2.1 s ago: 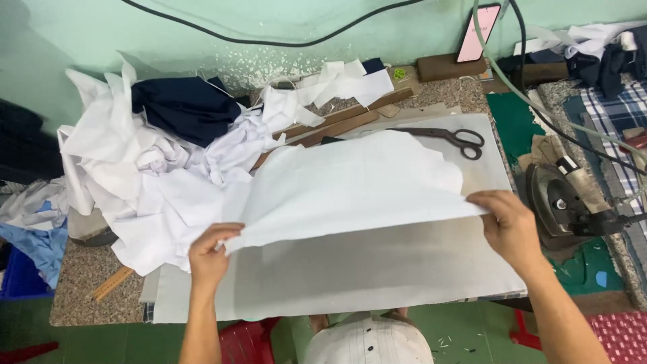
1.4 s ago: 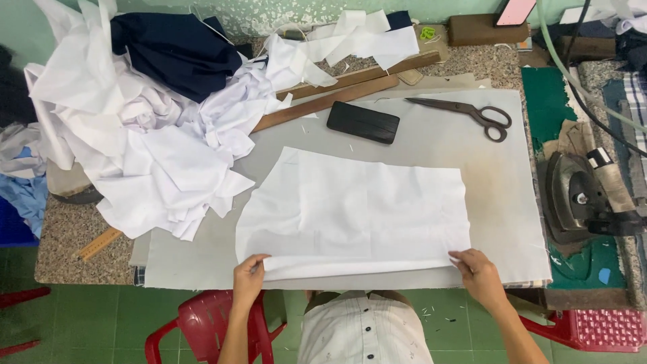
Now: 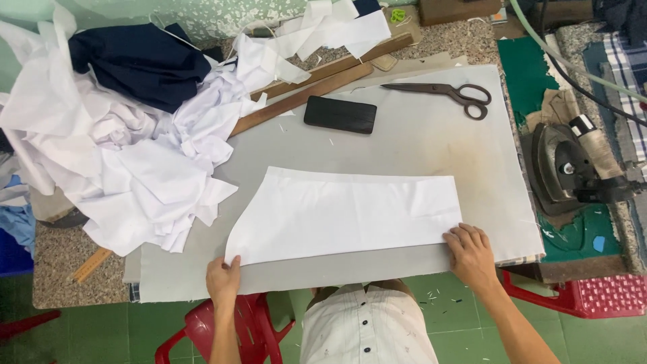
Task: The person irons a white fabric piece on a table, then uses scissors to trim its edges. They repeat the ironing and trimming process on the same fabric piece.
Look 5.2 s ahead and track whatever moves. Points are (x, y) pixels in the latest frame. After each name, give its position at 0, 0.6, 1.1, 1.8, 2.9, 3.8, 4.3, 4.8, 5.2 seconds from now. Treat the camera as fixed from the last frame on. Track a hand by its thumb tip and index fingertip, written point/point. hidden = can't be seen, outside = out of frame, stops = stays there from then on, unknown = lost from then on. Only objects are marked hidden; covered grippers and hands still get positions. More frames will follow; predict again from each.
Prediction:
left hand: (236, 256)/(227, 260) (313, 215)/(300, 191) (298, 224)/(287, 224) (288, 185)/(280, 178) (322, 227)/(315, 215) (291, 223)/(276, 223) (288, 218)/(274, 212) (363, 217)/(352, 209) (372, 205)/(361, 195)
right hand: (459, 246)/(446, 235) (412, 218)/(430, 196) (357, 233)/(360, 223) (371, 196)/(382, 192) (363, 223)/(370, 219) (352, 229)/(356, 223) (365, 222)/(372, 218) (408, 206)/(412, 199) (394, 208)/(396, 199)

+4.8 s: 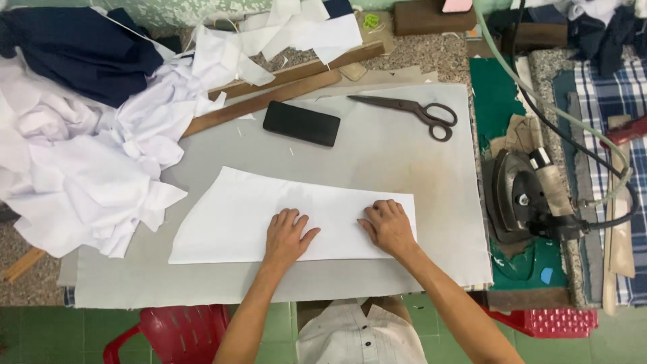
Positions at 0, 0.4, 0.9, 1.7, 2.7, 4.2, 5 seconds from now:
steam iron: (528, 197) (528, 197) (528, 197) (528, 197) (528, 197) (528, 197) (440, 196)
left hand: (316, 230)/(306, 220) (327, 217)/(317, 206) (283, 196)/(272, 187) (311, 219)/(301, 210) (415, 248)/(396, 231) (429, 240)/(406, 215) (354, 245)/(330, 223)
right hand: (364, 221)/(368, 213) (350, 221)/(353, 211) (328, 209)/(330, 199) (386, 227)/(389, 216) (411, 221)/(414, 220) (545, 214)/(569, 190) (441, 197)/(441, 166)

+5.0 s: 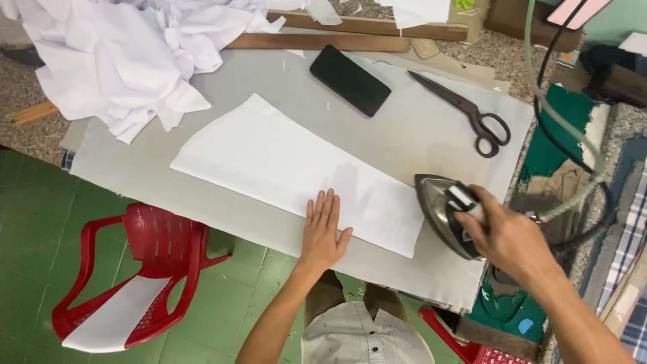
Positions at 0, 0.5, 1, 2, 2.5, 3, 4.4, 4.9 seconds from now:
steam iron: (457, 215) (340, 207) (244, 182) (301, 214) (303, 213) (301, 216) (411, 257) (476, 255)
left hand: (351, 227)/(337, 196) (285, 187)/(280, 162) (180, 152)/(162, 134) (431, 259)/(410, 238) (437, 251)/(415, 230) (447, 234)/(426, 209) (346, 254)/(343, 241) (409, 216)/(403, 202)
right hand: (462, 216)/(474, 185) (319, 221)/(328, 199) (217, 194)/(232, 177) (270, 221)/(283, 205) (275, 221)/(277, 201) (274, 225)/(278, 203) (396, 273)/(399, 252) (471, 249)/(494, 244)

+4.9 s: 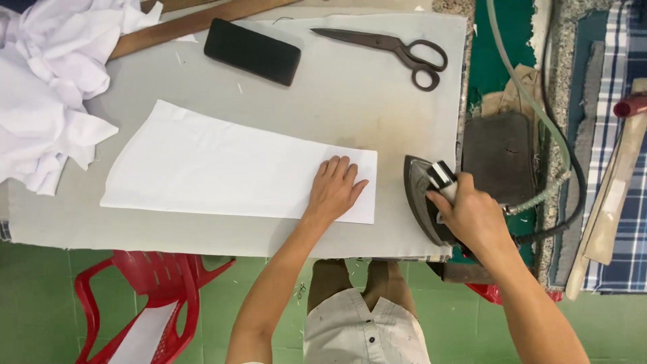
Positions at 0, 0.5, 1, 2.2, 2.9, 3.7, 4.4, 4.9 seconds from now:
steam iron: (440, 202) (431, 179) (399, 177) (328, 210) (352, 211) (345, 218) (371, 230) (378, 224)
black rectangular block: (253, 52) (253, 52) (253, 52) (253, 52) (255, 58) (187, 174) (321, 317) (294, 312)
left hand: (365, 180)/(355, 168) (375, 188)/(369, 176) (252, 213)/(241, 197) (272, 285)/(247, 280) (260, 107)/(267, 60) (229, 185)/(172, 169) (302, 335)/(314, 293) (276, 329)/(291, 288)
right hand: (430, 198)/(456, 185) (423, 171)/(446, 160) (375, 181)/(388, 150) (317, 244)/(319, 219) (336, 254)/(340, 228) (327, 254)/(315, 234) (343, 246)/(355, 227) (351, 243)/(358, 220)

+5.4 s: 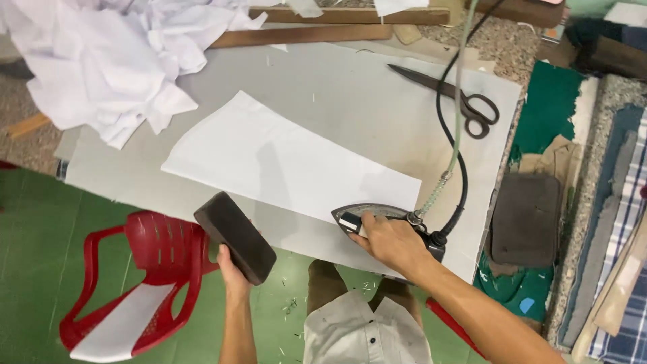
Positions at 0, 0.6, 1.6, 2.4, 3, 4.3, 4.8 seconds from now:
steam iron: (386, 230) (444, 247) (473, 181) (465, 181) (465, 181) (470, 188) (465, 189)
black rectangular block: (236, 238) (365, 220) (344, 88) (339, 87) (337, 87) (336, 147) (336, 147)
left hand: (223, 219)/(234, 225) (376, 234)/(372, 208) (348, 109)/(358, 83) (291, 153)/(288, 141) (296, 155)/(292, 144) (292, 194)/(281, 168) (406, 273)/(402, 242)
right hand: (357, 238)/(370, 228) (419, 252)/(435, 243) (461, 214)/(502, 182) (321, 166)/(323, 159) (346, 109)/(332, 78) (455, 223)/(497, 191) (466, 177)/(471, 169)

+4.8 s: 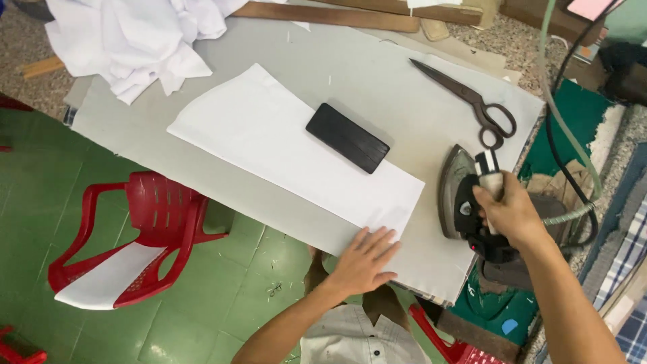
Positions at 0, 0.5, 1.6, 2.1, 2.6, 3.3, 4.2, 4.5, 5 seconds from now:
steam iron: (473, 200) (390, 228) (303, 184) (301, 185) (275, 168) (216, 141) (197, 137) (200, 133) (186, 134)
black rectangular block: (348, 138) (348, 138) (348, 138) (348, 138) (348, 138) (348, 138) (347, 138) (311, 146) (277, 179)
left hand: (398, 275)/(400, 243) (283, 164)/(277, 139) (138, 133)/(109, 124) (216, 160)/(210, 137) (176, 146)/(171, 128) (169, 148)/(160, 129) (361, 165)/(374, 139) (315, 171)/(315, 156) (294, 195)/(299, 176)
right hand: (476, 187)/(483, 181) (365, 235)/(379, 209) (268, 185)/(286, 171) (267, 188)/(278, 164) (239, 168)/(258, 155) (177, 139)/(196, 125) (155, 132)/(168, 119) (152, 133)/(172, 121) (140, 134)/(161, 124)

